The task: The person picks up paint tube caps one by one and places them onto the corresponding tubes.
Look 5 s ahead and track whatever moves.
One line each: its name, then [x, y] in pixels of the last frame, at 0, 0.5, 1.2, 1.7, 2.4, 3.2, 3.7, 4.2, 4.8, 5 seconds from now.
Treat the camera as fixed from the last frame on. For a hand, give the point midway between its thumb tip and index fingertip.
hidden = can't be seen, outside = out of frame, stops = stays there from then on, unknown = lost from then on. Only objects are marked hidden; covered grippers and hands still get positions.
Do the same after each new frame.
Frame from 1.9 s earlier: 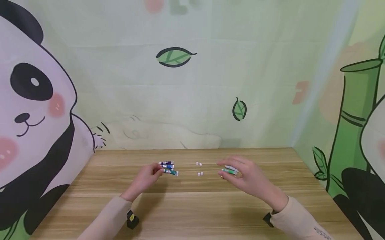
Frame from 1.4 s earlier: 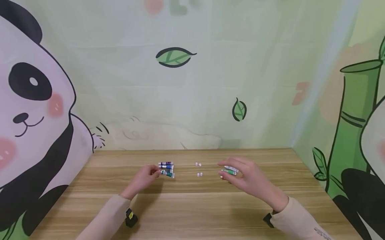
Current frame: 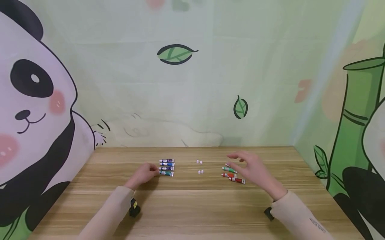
white paint tube: [229, 165] [229, 165] [229, 165] [229, 165] [230, 165] [235, 165] [241, 163] [247, 161] stops
left hand: [160, 169] [160, 169] [160, 169] [160, 169] [157, 166] [160, 159] [170, 159] [183, 162] [192, 166] [194, 167]
right hand: [222, 158] [226, 154] [230, 156] [230, 160] [228, 163] [232, 163] [238, 162] [243, 161] stops

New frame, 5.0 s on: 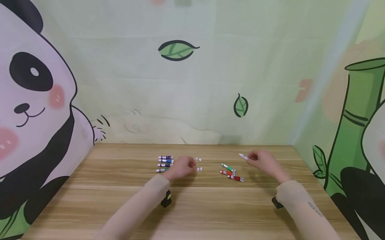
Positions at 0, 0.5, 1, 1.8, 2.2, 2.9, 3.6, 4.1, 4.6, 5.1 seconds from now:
white paint tube: [244, 157] [239, 156] [237, 155] [227, 153] [220, 152] [210, 151] [206, 152] stops
small white cap: [198, 169] [198, 169] [199, 169] [189, 145] [188, 140] [196, 146] [197, 149] [196, 146] stops
left hand: [194, 165] [196, 166] [197, 166] [188, 144] [187, 139] [195, 145] [196, 147] [195, 144] stops
right hand: [240, 157] [236, 156] [234, 156] [224, 154] [218, 153] [208, 153] [205, 153] [204, 150] stops

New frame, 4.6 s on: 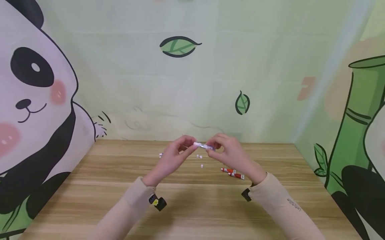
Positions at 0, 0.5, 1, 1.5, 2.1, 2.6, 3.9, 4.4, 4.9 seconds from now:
white paint tube: [205, 146] [206, 147] [206, 149] [206, 149] [205, 150] [205, 151] [204, 151] stops
small white cap: [196, 143] [196, 144] [196, 147] [195, 146] [195, 148] [195, 149] [195, 150] stops
left hand: [195, 143] [195, 142] [195, 146] [195, 145] [194, 148] [193, 148] [193, 151] stops

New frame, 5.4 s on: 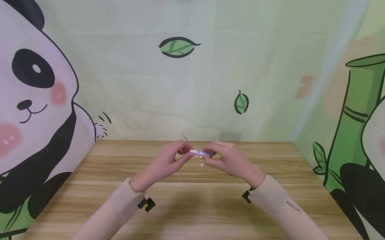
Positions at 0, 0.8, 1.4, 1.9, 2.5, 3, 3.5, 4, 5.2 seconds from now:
white paint tube: [202, 153] [200, 154] [193, 155] [180, 156] [165, 161] [164, 166] [165, 170] stops
small white cap: [192, 151] [190, 151] [183, 152] [171, 154] [159, 160] [157, 165] [159, 170] stops
left hand: [192, 151] [190, 150] [184, 151] [173, 153] [161, 157] [159, 161] [159, 167] stops
right hand: [200, 153] [199, 153] [195, 155] [183, 156] [172, 160] [169, 164] [171, 167] stops

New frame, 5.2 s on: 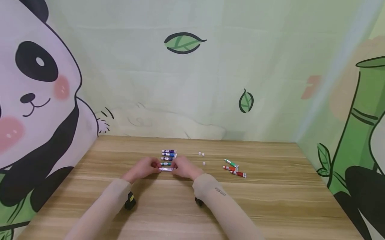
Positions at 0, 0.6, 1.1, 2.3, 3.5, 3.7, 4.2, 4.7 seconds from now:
left hand: [162, 166] [162, 166] [158, 162] [172, 158] [191, 154] [195, 154] [202, 159] [205, 161]
right hand: [172, 167] [172, 167] [175, 163] [220, 147] [225, 160] stops

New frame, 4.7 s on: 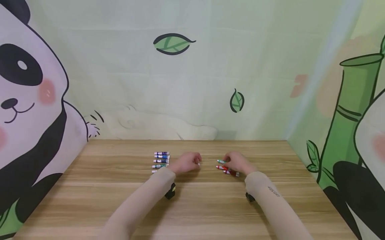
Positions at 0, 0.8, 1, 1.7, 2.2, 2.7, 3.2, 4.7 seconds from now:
light green paint tube: [222, 161] [222, 162] [222, 162] [228, 144] [237, 124] [237, 124] [227, 127] [209, 142]
small white cap: [199, 164] [199, 165] [199, 164] [189, 141] [180, 127] [180, 121] [182, 123] [197, 140]
left hand: [198, 161] [199, 162] [198, 161] [188, 140] [180, 126] [179, 121] [182, 124] [195, 140]
right hand: [219, 160] [219, 160] [219, 160] [225, 143] [233, 125] [231, 125] [223, 129] [205, 143]

